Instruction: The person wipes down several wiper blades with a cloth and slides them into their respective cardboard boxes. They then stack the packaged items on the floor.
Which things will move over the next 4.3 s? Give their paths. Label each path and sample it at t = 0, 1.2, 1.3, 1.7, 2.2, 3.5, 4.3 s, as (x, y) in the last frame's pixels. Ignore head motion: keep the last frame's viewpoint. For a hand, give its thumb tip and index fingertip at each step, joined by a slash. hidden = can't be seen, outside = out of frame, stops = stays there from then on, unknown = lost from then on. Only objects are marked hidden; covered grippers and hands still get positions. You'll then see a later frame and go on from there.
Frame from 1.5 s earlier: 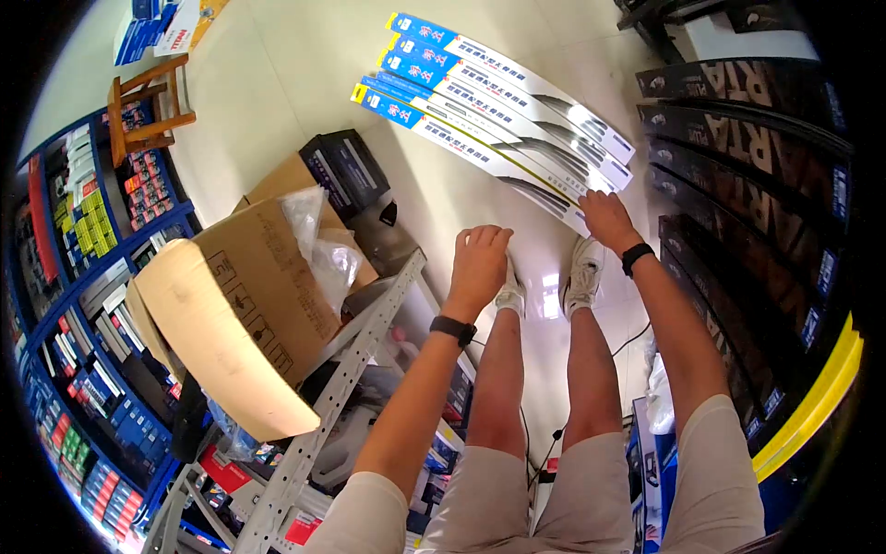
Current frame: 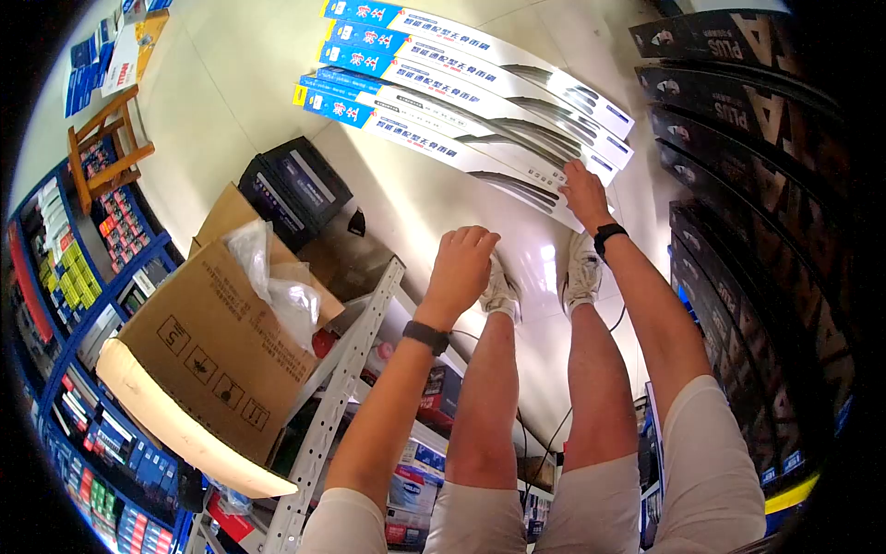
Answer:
blue, white and yellow wiper blade box: (451, 122) (180, 535) hidden hidden hidden hidden hidden
left hand: (483, 254)/(497, 233) (485, 410)/(512, 385) (472, 432)/(500, 406) (443, 533)/(449, 534) outside unknown
right hand: (561, 186)/(565, 170) (630, 376)/(637, 357) (632, 409)/(640, 390) (609, 535)/(625, 524) unknown

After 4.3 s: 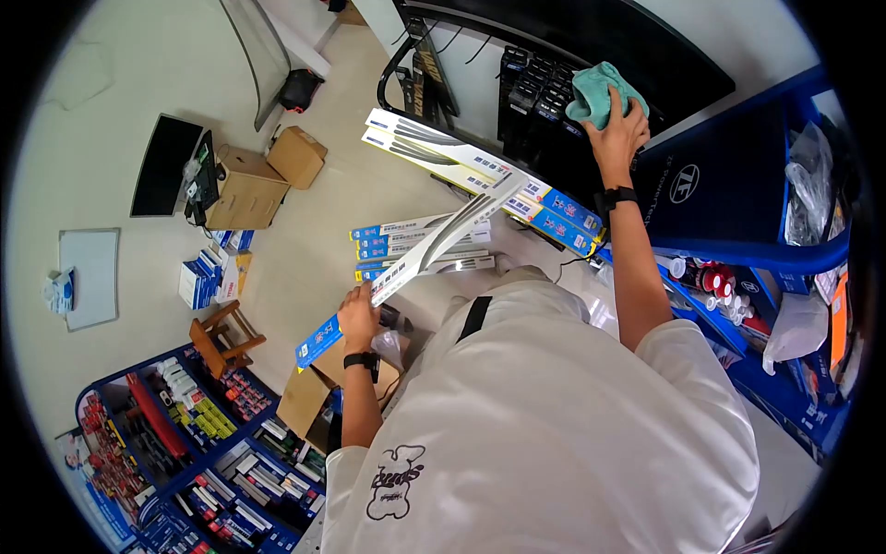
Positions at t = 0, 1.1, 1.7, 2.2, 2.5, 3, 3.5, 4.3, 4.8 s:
blue, white and yellow wiper blade box: (422, 256) (417, 266) (411, 265) (406, 265) (410, 267) (400, 271) (391, 274) (408, 271) (411, 274)
green cloth: (604, 94) (514, 168) (409, 276) (422, 257) (434, 255) (507, 218) (542, 206) (561, 241) (550, 270)
left hand: (375, 301)/(368, 279) (378, 296)/(375, 272) (387, 292)/(381, 286) (387, 281)/(386, 281) (395, 278)/(394, 272) (373, 284)/(375, 265) (358, 295)/(359, 273) (390, 288)/(373, 266) (389, 290)/(376, 266)
right hand: (590, 116)/(611, 83) (545, 194)/(522, 169) (427, 277)/(387, 263) (413, 262)/(403, 256) (430, 258)/(419, 253) (501, 220)/(489, 209) (539, 207)/(525, 195) (558, 245)/(549, 230) (555, 274)/(542, 261)

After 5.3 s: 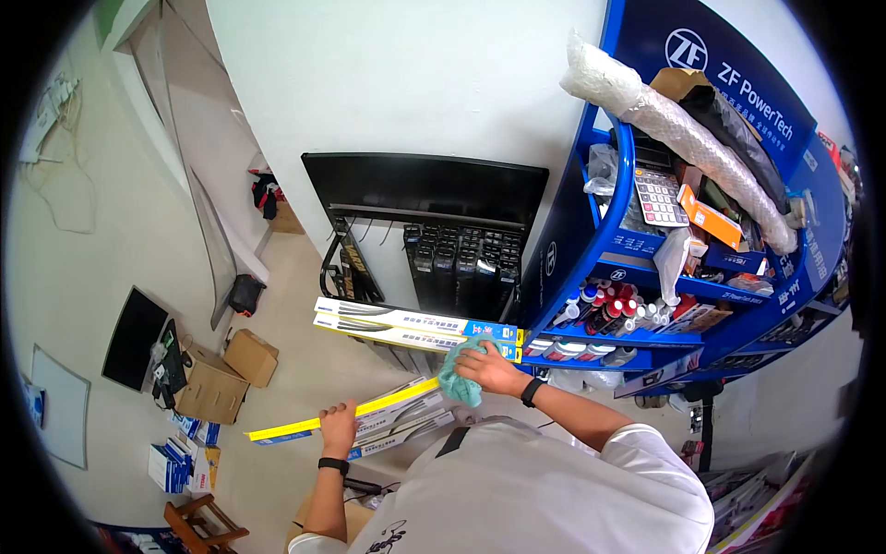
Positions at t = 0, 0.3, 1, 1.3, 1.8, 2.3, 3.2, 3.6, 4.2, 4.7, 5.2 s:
blue, white and yellow wiper blade box: (367, 409) (388, 404) (378, 391) (368, 398) (356, 411) (349, 410) (354, 388) (328, 402) (350, 371) (356, 384) (359, 396)
green cloth: (467, 371) (445, 371) (399, 374) (400, 367) (453, 324) (444, 316) (394, 349) (376, 366) (388, 375) (398, 372) (367, 386)
left hand: (358, 418)/(350, 403) (377, 418)/(370, 404) (364, 404)/(363, 404) (361, 403)/(359, 396) (333, 428)/(332, 415) (336, 422)/(334, 414) (369, 401)/(370, 386) (362, 401)/(352, 388) (343, 408)/(326, 403) (348, 416)/(334, 413) (352, 415)/(349, 411)
right hand: (473, 373)/(458, 367) (451, 374)/(436, 369) (391, 382)/(382, 379) (398, 371)/(387, 368) (450, 327)/(439, 323) (438, 321)/(431, 318) (395, 354)/(380, 351) (386, 374)/(362, 359) (395, 376)/(371, 368) (403, 375)/(383, 372) (368, 389)/(343, 387)

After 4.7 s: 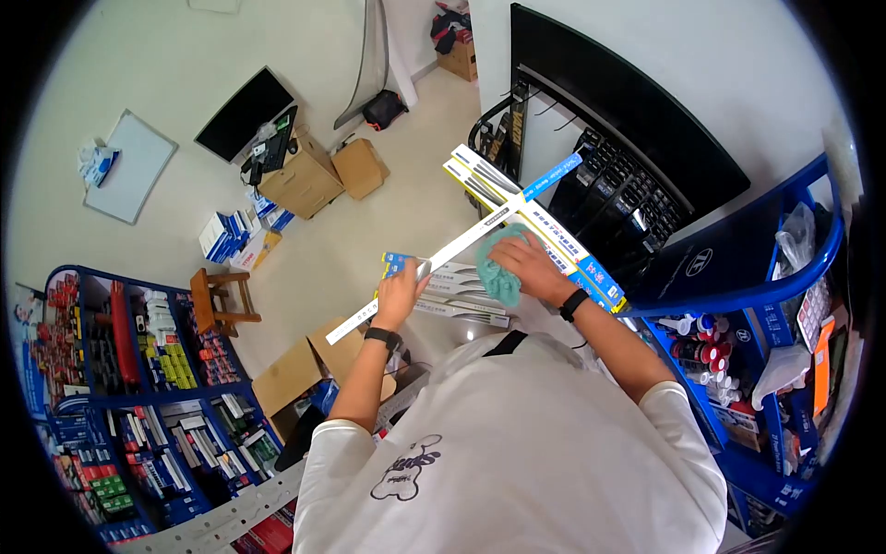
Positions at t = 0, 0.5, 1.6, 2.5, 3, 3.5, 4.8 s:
blue, white and yellow wiper blade box: (454, 248) (450, 261) (443, 270) (456, 270) (462, 264) (455, 263) (439, 275)
green cloth: (504, 263) (467, 258) (570, 235) (518, 247) (511, 249) (506, 250) (571, 232)
left hand: (427, 273)/(415, 263) (431, 275)/(431, 269) (414, 288)/(413, 267) (441, 283)/(438, 264) (440, 287)/(430, 263) (435, 277)/(423, 258) (408, 289)/(414, 270)
right hand: (506, 269)/(490, 254) (466, 261)/(444, 245) (573, 233)/(560, 217) (517, 248)/(501, 235) (510, 254)/(495, 245) (511, 254)/(490, 244) (571, 233)/(560, 222)

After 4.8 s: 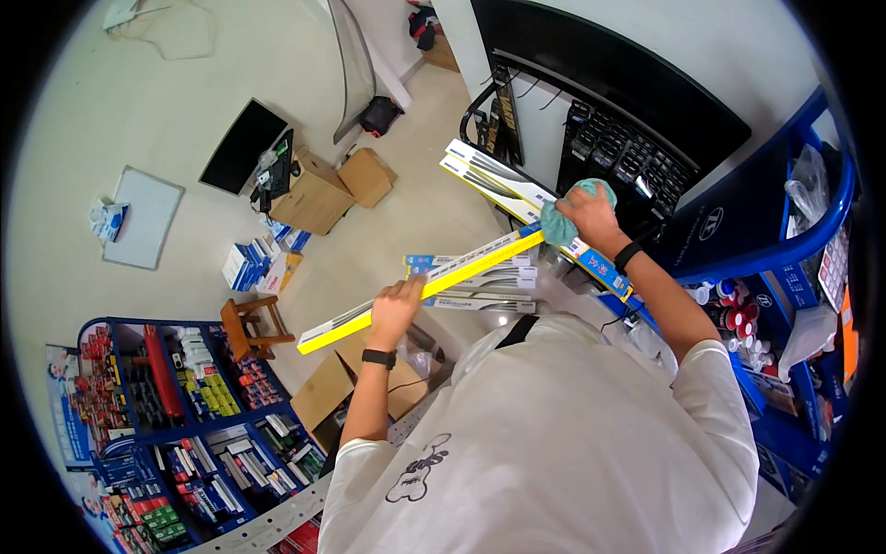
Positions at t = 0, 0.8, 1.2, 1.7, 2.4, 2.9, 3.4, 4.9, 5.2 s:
blue, white and yellow wiper blade box: (446, 276) (440, 248) (408, 244) (393, 263) (479, 240) (460, 258) (453, 257) (430, 254) (435, 249)
green cloth: (573, 212) (515, 226) (492, 236) (481, 241) (500, 259) (484, 243) (506, 227) (535, 219) (510, 220)
left hand: (417, 294)/(420, 275) (425, 265)/(427, 247) (447, 272)/(430, 247) (450, 256)/(438, 242) (436, 270)/(430, 255) (431, 279)/(429, 261) (428, 273)/(432, 258) (416, 278)/(404, 258) (428, 263)/(413, 250)
right hand: (573, 212)/(560, 203) (518, 231)/(503, 220) (496, 243)/(481, 221) (482, 251)/(463, 227) (506, 260)/(490, 239) (492, 247)/(471, 231) (501, 229)/(493, 223) (539, 219)/(519, 210) (516, 221)/(494, 210)

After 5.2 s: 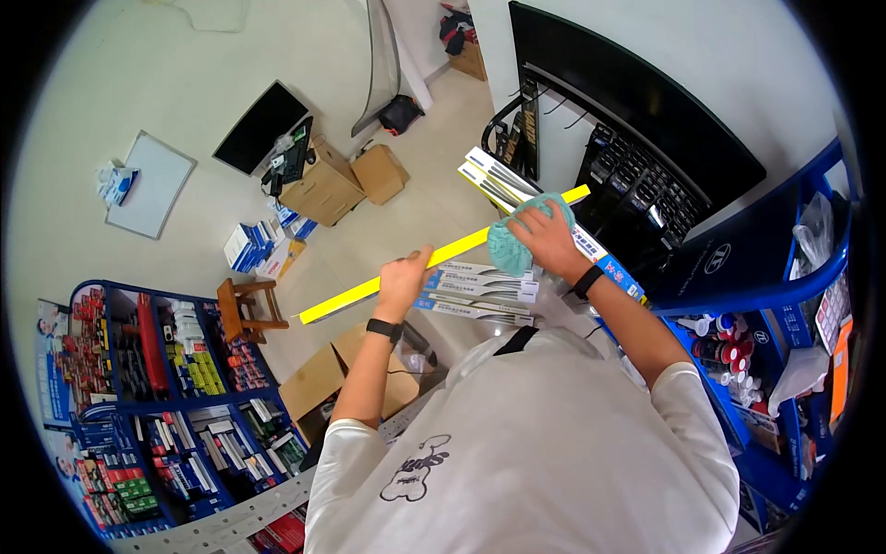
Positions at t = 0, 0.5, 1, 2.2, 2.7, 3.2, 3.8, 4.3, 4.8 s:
blue, white and yellow wiper blade box: (447, 252) (456, 247) (444, 251) (444, 265) (426, 269) (418, 275) (431, 287) (468, 247) (499, 249)
green cloth: (526, 233) (492, 234) (587, 210) (645, 168) stops
left hand: (438, 265)/(425, 251) (436, 256)/(439, 247) (402, 265)/(404, 252) (410, 277)/(412, 260) (406, 274)/(407, 268) (406, 281)/(401, 271) (429, 284)/(435, 273) (470, 307)/(476, 297) (486, 296)/(473, 267)
right hand: (530, 234)/(511, 221) (491, 238)/(478, 227) (589, 207)/(579, 194) (631, 182)/(633, 156) (593, 213)/(592, 201) (494, 275)/(490, 262) (454, 290)/(456, 278) (477, 268)/(488, 254) (494, 266)/(506, 257)

